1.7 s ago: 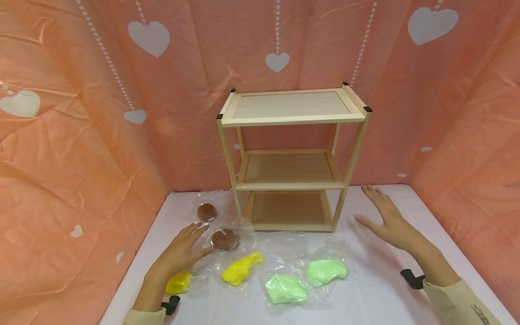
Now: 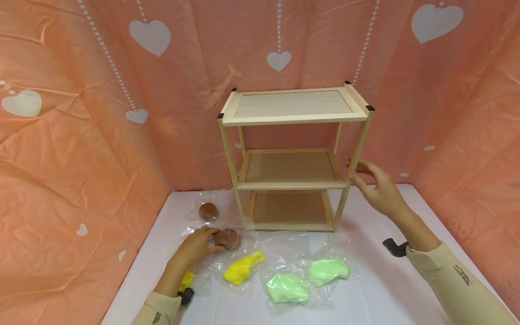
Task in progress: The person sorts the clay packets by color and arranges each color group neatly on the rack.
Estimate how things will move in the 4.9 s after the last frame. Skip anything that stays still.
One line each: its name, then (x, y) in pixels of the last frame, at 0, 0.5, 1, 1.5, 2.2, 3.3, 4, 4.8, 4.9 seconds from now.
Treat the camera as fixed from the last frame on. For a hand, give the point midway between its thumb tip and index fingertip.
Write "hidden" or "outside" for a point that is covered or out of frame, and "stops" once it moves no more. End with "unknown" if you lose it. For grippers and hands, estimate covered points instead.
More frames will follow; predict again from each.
brown clay in a clear bag: (227, 239) (227, 240) (216, 241) (204, 235) (192, 212) (193, 142) (233, 110) (288, 92) (293, 91)
left hand: (219, 241) (218, 243) (206, 241) (193, 236) (178, 214) (180, 145) (220, 111) (274, 90) (279, 89)

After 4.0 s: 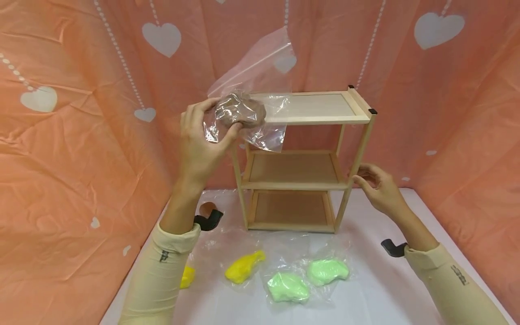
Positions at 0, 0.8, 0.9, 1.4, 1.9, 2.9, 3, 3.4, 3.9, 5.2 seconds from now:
brown clay in a clear bag: (241, 110) (294, 94) (298, 93) (310, 95) (319, 96) (323, 104) stops
left hand: (228, 111) (280, 92) (285, 91) (299, 92) (309, 89) (313, 100) (313, 99) (309, 96) (297, 112) (218, 160)

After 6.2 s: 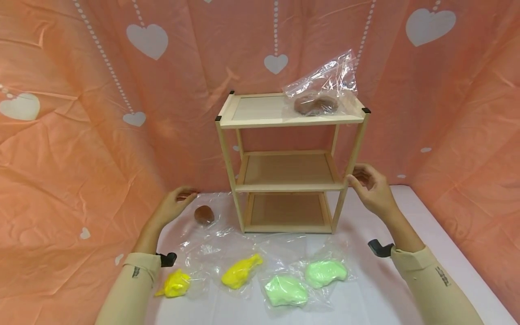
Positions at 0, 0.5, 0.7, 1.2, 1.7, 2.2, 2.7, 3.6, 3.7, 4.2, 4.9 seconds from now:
round brown clay in a clear bag: (204, 215) (204, 215) (204, 215) (204, 215) (204, 215) (206, 216) (207, 216) (203, 210) (203, 208) (200, 200) (192, 183)
left hand: (193, 192) (196, 199) (197, 202) (196, 208) (197, 214) (201, 216) (203, 219) (197, 210) (197, 209) (194, 200) (184, 183)

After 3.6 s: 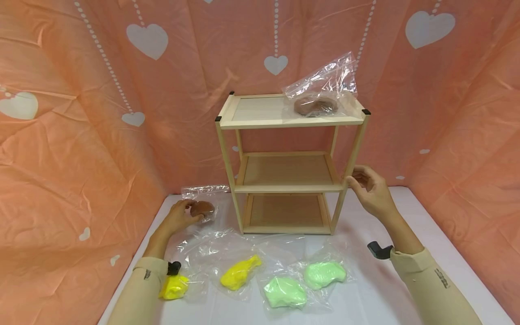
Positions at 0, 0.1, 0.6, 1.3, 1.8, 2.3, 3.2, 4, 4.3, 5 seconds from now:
round brown clay in a clear bag: (202, 210) (202, 209) (199, 201) (190, 183) (180, 165) (171, 143) (205, 106) (245, 99) (255, 101) (263, 106)
left hand: (196, 211) (196, 209) (193, 201) (184, 183) (171, 165) (161, 144) (194, 106) (235, 97) (245, 97) (254, 102)

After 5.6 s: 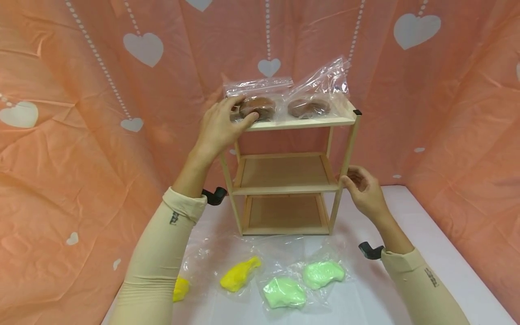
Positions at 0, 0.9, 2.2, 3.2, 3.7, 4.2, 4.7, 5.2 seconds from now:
left hand: (248, 105) (231, 116) (256, 219) (271, 268) (273, 280) (273, 289) (273, 294) (271, 289)

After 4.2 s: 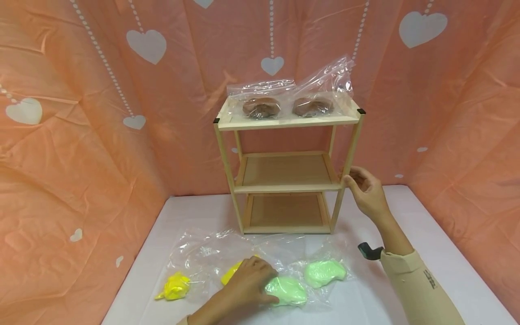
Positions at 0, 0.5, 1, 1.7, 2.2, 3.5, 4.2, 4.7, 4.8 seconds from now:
green clay in a clear bag: (286, 291) (287, 292) (285, 289) (285, 284) (287, 269) (279, 211) (286, 180) (287, 172) (288, 170)
left hand: (275, 289) (275, 293) (272, 289) (272, 281) (275, 266) (263, 210) (271, 180) (273, 173) (274, 170)

